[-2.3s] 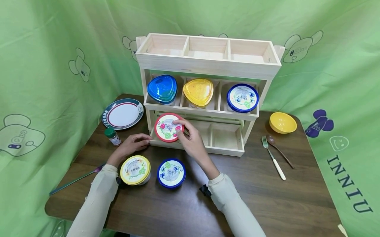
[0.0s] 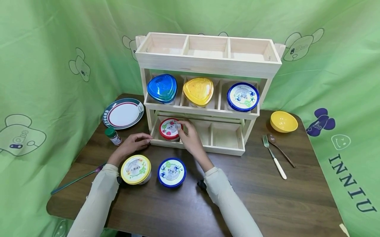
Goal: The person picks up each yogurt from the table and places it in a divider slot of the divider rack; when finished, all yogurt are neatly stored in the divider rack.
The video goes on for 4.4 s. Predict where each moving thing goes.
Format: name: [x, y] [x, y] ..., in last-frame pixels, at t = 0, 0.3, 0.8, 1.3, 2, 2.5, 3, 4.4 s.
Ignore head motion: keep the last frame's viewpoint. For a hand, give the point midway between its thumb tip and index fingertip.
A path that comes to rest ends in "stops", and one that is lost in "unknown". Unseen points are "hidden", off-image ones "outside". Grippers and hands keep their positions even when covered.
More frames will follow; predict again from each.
yogurt cup with blue-rimmed lid: [172, 172] [172, 172] [172, 172] [172, 172] [172, 172] [172, 172] [171, 173] [212, 172]
right hand: [180, 126] [188, 125] [203, 126] [210, 138] [198, 164] [181, 171] [178, 172] [222, 172]

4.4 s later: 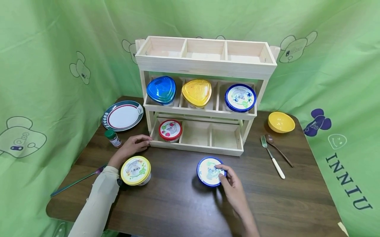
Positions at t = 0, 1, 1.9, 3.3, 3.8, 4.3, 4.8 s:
yogurt cup with blue-rimmed lid: [211, 172] [232, 148] [218, 140] [197, 132] [200, 131] [199, 129] [196, 133]
right hand: [221, 171] [243, 148] [227, 140] [205, 132] [208, 131] [207, 129] [205, 132]

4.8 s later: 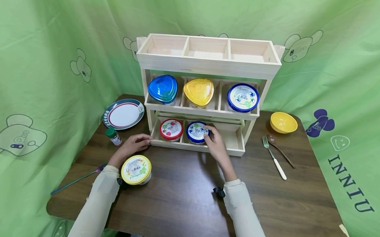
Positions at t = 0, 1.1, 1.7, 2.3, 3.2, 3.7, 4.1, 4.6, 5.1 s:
yogurt cup with yellow-rimmed lid: [136, 170] [136, 170] [136, 170] [136, 170] [136, 169] [141, 176] [169, 180] [220, 173] hidden
right hand: [206, 131] [238, 146] [225, 163] [181, 166] [143, 172] [149, 176] [178, 181] [230, 176] unknown

